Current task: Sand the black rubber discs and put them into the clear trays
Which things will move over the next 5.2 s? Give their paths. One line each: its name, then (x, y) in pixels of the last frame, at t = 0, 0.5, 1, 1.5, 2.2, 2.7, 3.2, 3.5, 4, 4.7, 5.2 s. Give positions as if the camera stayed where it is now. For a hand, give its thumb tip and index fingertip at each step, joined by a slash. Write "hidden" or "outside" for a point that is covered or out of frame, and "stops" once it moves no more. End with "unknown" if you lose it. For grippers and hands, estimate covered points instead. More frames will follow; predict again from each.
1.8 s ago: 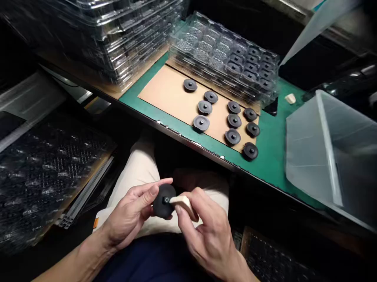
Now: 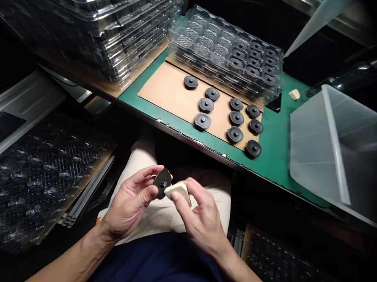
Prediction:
cream sanding block: (177, 192) (181, 186) (166, 205) (183, 187) (180, 185) (166, 195) (176, 192) (178, 184) (199, 183) (185, 173) (178, 178)
black rubber disc: (163, 183) (165, 192) (163, 214) (166, 191) (162, 184) (162, 204) (167, 181) (164, 190) (160, 188) (92, 164) hidden
left hand: (158, 184)/(160, 167) (158, 183)/(166, 175) (162, 190)/(175, 196) (163, 198)/(162, 171) (157, 186)/(159, 164) (155, 183)/(171, 180) (166, 199)/(160, 172) (156, 188)/(161, 171) (165, 192)/(165, 170) (92, 153)/(94, 153) (92, 134)/(88, 132)
right hand: (175, 192)/(173, 199) (180, 192)/(176, 192) (174, 205)/(163, 200) (180, 187)/(184, 200) (179, 187)/(183, 197) (176, 194)/(165, 189) (173, 193)/(181, 209) (179, 188)/(180, 193) (197, 183)/(197, 172) (182, 173)/(184, 170) (177, 176)/(176, 175)

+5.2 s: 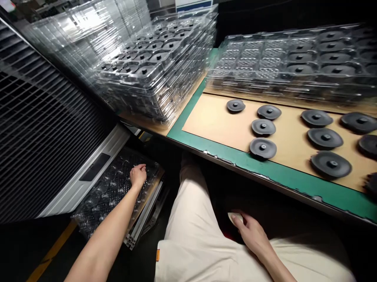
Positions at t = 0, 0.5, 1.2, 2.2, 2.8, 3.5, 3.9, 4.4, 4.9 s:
cream sanding block: (235, 218) (233, 217) (252, 219) (279, 249) (261, 267) outside outside (263, 268) (252, 273)
black rubber disc: (236, 106) (236, 106) (227, 154) (228, 241) (227, 256) (225, 246) (224, 246) (227, 249) (225, 239)
left hand: (147, 164)/(144, 162) (215, 144)/(214, 136) (249, 161)/(238, 139) (232, 246)/(235, 225) (221, 243)/(232, 232) (218, 233)/(225, 222) (219, 237)/(226, 223) (225, 247)/(227, 224) (227, 249)/(220, 220)
right hand: (234, 214)/(232, 212) (237, 216)/(232, 209) (257, 218)/(244, 214) (277, 252)/(277, 223) outside/(263, 271) outside (273, 281)/outside (261, 271)/outside (251, 271)/outside

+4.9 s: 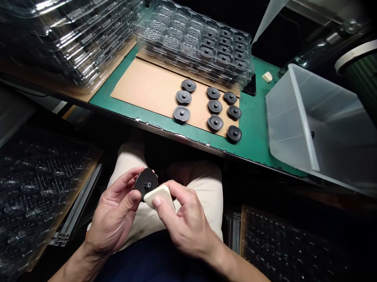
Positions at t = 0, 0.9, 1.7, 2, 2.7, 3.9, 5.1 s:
cream sanding block: (159, 197) (153, 209) (165, 181) (173, 169) (167, 181) hidden (183, 165)
black rubber disc: (146, 184) (151, 213) (149, 189) (153, 194) (156, 186) hidden hidden
left hand: (140, 187)/(140, 170) (150, 191)/(163, 204) (148, 197)/(143, 171) (145, 200)/(147, 172) (164, 192)/(160, 168) (53, 143)/(47, 143) unknown
right hand: (158, 195)/(165, 207) (160, 210)/(150, 204) (166, 184)/(172, 194) (174, 175)/(168, 161) (167, 184)/(169, 200) (165, 168)/(166, 172) (183, 168)/(174, 163)

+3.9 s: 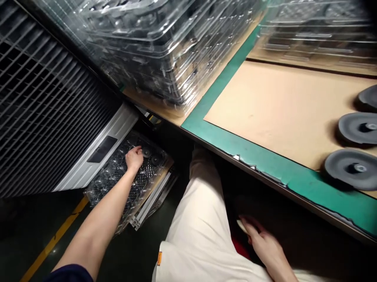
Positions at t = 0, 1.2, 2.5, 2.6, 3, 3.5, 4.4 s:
cream sanding block: hidden (311, 264) outside outside outside outside outside
black rubber disc: (353, 169) hidden outside outside outside outside outside
right hand: (245, 218)/(241, 218) (315, 276)/(287, 246) outside outside outside outside outside

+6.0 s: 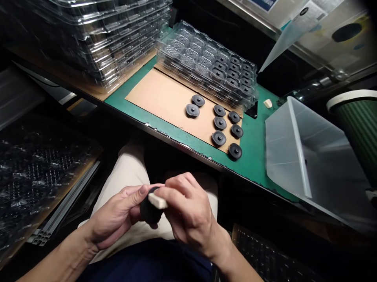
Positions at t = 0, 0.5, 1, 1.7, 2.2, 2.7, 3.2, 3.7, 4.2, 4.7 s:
cream sanding block: (158, 201) (161, 194) (167, 186) (148, 216) (164, 189) (149, 200) (164, 191) (166, 181) (154, 195) (164, 202)
black rubber disc: (151, 208) (150, 202) (148, 183) (150, 215) (147, 184) (146, 212) (154, 184) (151, 184) (151, 205) (153, 187)
left hand: (150, 185)/(165, 188) (149, 185)/(160, 183) (143, 184)/(143, 167) (148, 190)/(160, 194) (146, 193)/(143, 167) (146, 188)/(153, 198) (150, 189)/(148, 170) (141, 179)/(149, 166) (147, 185)/(160, 181) (161, 190)/(158, 172)
right hand: (166, 201)/(157, 196) (166, 196)/(161, 197) (164, 191)/(167, 202) (159, 210)/(150, 205) (163, 191)/(168, 204) (155, 202)/(145, 196) (162, 188)/(167, 202) (166, 184)/(164, 189) (162, 195)/(154, 187) (165, 194)/(160, 206)

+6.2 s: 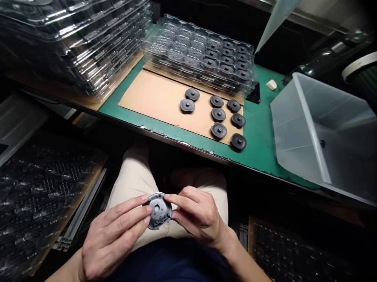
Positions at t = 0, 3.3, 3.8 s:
black rubber disc: (187, 106) (195, 101) hidden
left hand: (136, 225)/(153, 221) (199, 104)/(193, 98) unknown

